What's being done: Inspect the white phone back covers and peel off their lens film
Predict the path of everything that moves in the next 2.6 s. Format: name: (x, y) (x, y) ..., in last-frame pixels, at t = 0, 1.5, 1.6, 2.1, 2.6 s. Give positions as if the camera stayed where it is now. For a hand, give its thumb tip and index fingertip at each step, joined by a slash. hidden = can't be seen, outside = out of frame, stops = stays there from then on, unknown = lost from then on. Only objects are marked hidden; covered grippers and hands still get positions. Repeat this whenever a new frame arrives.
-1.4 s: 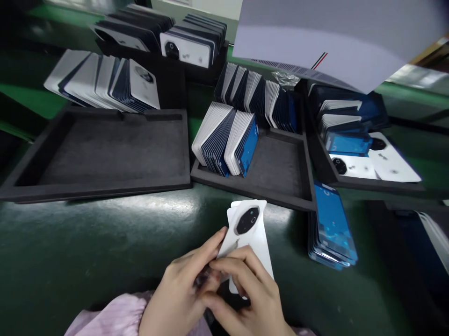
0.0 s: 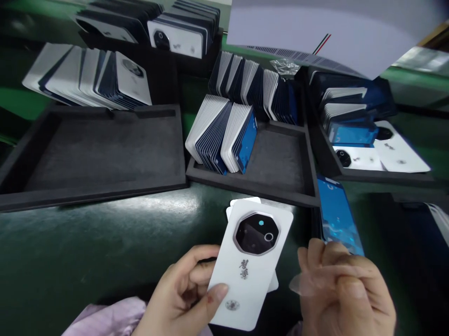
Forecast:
white phone back cover: (248, 266) (249, 272) (249, 272) (258, 257) (251, 254)
stack of white phone back covers: (271, 280) (271, 280) (271, 280) (271, 280) (255, 266)
clear lens film: (312, 281) (263, 239) (263, 241) (257, 223) (243, 218)
left hand: (232, 280)/(227, 259) (238, 282)/(235, 262) (239, 283)/(237, 264) (226, 266)/(227, 234) (235, 286)/(235, 241)
right hand: (336, 265)/(328, 275) (280, 242)/(281, 251) (277, 239)/(280, 245) (262, 234)/(257, 241) (259, 241)/(260, 213)

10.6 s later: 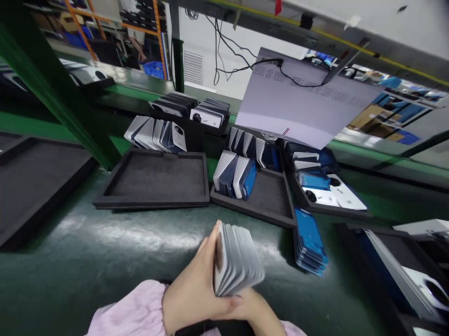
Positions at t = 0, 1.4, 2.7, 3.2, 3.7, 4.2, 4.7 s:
stack of white phone back covers: (236, 261) (150, 247) (149, 243) stops
white phone back cover: hidden hidden (228, 265) (224, 262) (225, 261) (229, 256) (231, 255)
clear lens film: hidden hidden (234, 238) (229, 239) (268, 233) hidden hidden
left hand: (234, 299)/(219, 224) (164, 240)/(150, 221) (230, 246)/(233, 237) (229, 241)/(233, 241) (229, 242)/(227, 255) (228, 239)/(225, 259) (229, 237)/(231, 263)

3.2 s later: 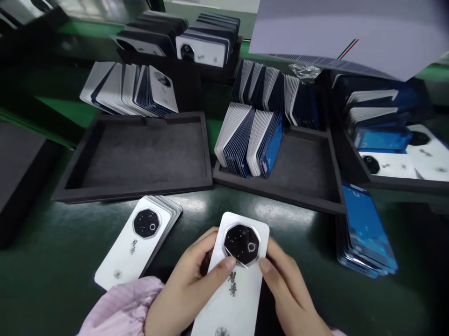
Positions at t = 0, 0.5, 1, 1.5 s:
white phone back cover: (233, 282) (234, 279) (240, 285) (241, 294)
clear lens film: (241, 244) (309, 247) hidden hidden
left hand: (240, 253)/(246, 249) (240, 250)/(238, 264) (236, 263)/(233, 286) (236, 277)/(242, 314)
right hand: (257, 259)/(249, 244) (297, 266)/(289, 273) (268, 279)/(264, 281) (264, 282)/(256, 307)

